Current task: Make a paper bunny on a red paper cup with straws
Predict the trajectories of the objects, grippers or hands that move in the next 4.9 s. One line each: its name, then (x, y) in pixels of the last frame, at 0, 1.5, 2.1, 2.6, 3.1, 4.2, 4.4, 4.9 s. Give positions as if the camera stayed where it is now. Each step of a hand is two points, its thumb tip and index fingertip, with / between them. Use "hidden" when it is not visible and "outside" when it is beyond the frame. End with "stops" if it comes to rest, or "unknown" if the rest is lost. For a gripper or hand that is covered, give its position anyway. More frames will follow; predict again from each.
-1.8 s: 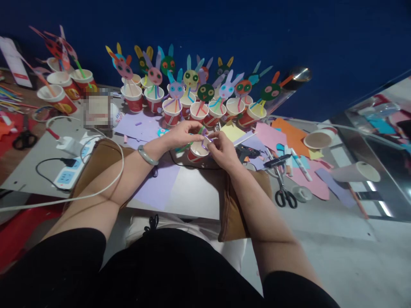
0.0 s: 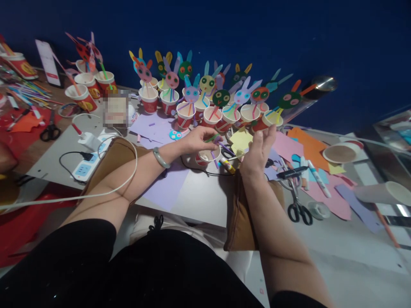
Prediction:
red paper cup: (205, 157) (206, 157) (205, 158) (208, 158) (210, 160) (217, 154) stops
green straw: (211, 139) (211, 140) (209, 141) (211, 139) (214, 142) (220, 141) stops
purple straw: (218, 139) (217, 141) (215, 143) (217, 142) (217, 149) (224, 149) stops
left hand: (219, 151)/(221, 143) (218, 153)/(222, 145) (218, 153)/(219, 147) (218, 153)/(219, 148) (217, 154)/(218, 150) (208, 149)/(208, 149) stops

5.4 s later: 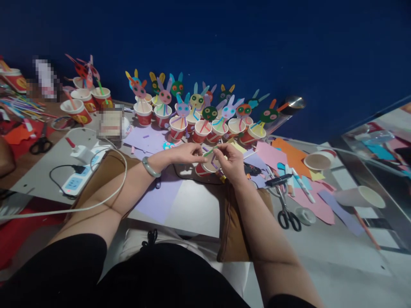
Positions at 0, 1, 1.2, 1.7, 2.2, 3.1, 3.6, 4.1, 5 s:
red paper cup: (206, 167) (203, 165) (202, 164) (203, 163) (206, 160) (214, 151) (216, 151) (217, 154) (219, 140)
green straw: (209, 153) (206, 153) (205, 153) (206, 153) (207, 154) (222, 145) (220, 141) (219, 144) (206, 133)
left hand: (207, 160)/(200, 158) (200, 157)/(205, 156) (201, 157)/(204, 157) (206, 149)/(202, 151) unknown
right hand: (213, 149)/(215, 151) (209, 155)/(209, 155) (209, 156)/(208, 155) (209, 156)/(208, 154) (211, 155)/(209, 155) (229, 146)/(231, 144) (232, 142)/(234, 136) (234, 143)/(234, 132) (233, 144)/(234, 142)

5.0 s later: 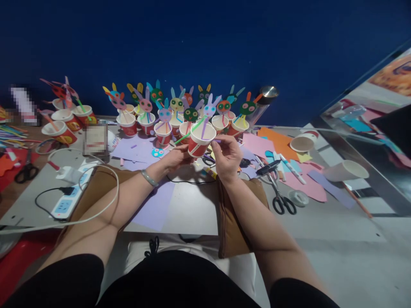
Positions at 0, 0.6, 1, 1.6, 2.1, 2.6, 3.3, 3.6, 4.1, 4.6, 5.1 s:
red paper cup: (201, 139) (204, 137) (198, 137) (198, 136) (200, 137) (202, 136) (204, 139) (201, 141) (194, 153) (194, 155) (192, 160)
green straw: (187, 134) (191, 133) (187, 134) (188, 133) (188, 134) (191, 135) (191, 138) (190, 140) (182, 152) (180, 155) (179, 159)
purple straw: (204, 130) (208, 128) (203, 129) (205, 127) (207, 127) (209, 127) (210, 130) (208, 132) (196, 145) (196, 149) (195, 152)
left hand: (199, 152)/(198, 151) (195, 150)/(200, 148) (196, 142)/(199, 147) (195, 140)/(199, 147) (195, 143)/(199, 147) (198, 146)/(201, 146) (197, 160)/(198, 153) (184, 140)/(185, 137) (194, 141)/(192, 141) (195, 143)/(192, 144) (194, 147)/(193, 148)
right hand: (213, 142)/(214, 139) (218, 139)/(219, 139) (218, 139)/(219, 140) (223, 135)/(224, 137) (222, 133)/(224, 136) (222, 134)/(224, 134) (219, 137)/(222, 138) (217, 138)/(220, 138) (204, 144)/(209, 140) (188, 166)/(190, 148) (186, 169)/(187, 154)

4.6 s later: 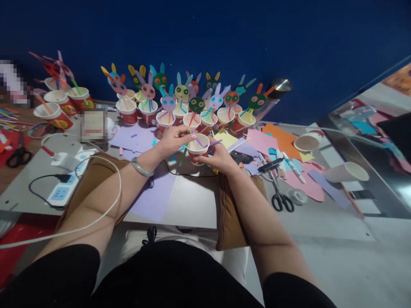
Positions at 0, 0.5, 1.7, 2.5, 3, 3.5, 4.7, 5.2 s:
red paper cup: (198, 148) (196, 153) (196, 153) (200, 158) (199, 159) (199, 160) (204, 149) (205, 147)
green straw: (184, 147) (182, 152) (182, 151) (190, 153) (191, 154) (192, 156) (204, 142) (206, 141)
purple straw: (200, 142) (199, 145) (200, 145) (214, 149) (216, 150) hidden hidden hidden
left hand: (201, 136)/(196, 137) (199, 139)/(197, 141) (203, 137)/(197, 141) (206, 142)/(202, 146) (204, 142)/(204, 140) (204, 144)/(203, 144) (198, 144)/(195, 139) (204, 138)/(198, 136)
right hand: (192, 159)/(194, 140) (189, 162)/(190, 147) (192, 159)/(198, 131) (198, 147)/(197, 141) (197, 146)/(197, 146) (197, 148)/(199, 150) (209, 137)/(209, 136) (212, 135)/(214, 135)

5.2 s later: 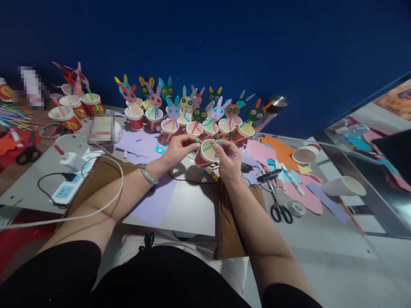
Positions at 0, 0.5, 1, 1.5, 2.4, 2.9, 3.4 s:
red paper cup: (207, 154) (208, 155) (206, 160) (203, 163) (200, 165) (202, 161) (202, 162)
green straw: (208, 148) (209, 147) (207, 148) (204, 150) (199, 154) (204, 148) (203, 149)
right hand: (214, 143)/(216, 143) (214, 143)/(216, 144) (209, 146)/(213, 147) (208, 148)/(211, 150) (203, 151)/(205, 152) (206, 148)/(208, 150) (205, 149)/(207, 150)

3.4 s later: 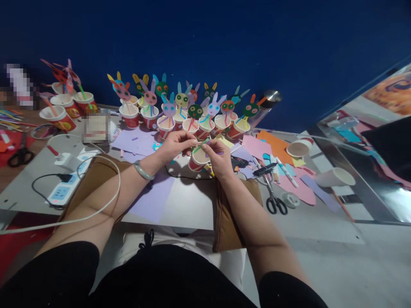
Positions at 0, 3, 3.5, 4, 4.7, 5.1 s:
red paper cup: (198, 158) (195, 159) (193, 160) (191, 160) (195, 161) (192, 165)
green straw: (200, 145) (194, 138) (190, 140) (188, 139) (196, 150) (197, 149)
purple straw: hidden (199, 148) (196, 150) (198, 151) (201, 153) (197, 157)
left hand: (202, 142)/(195, 143) (205, 145)/(202, 146) (203, 146)/(200, 146) (201, 145)/(199, 146) (199, 152)/(199, 151) (193, 159)/(198, 156)

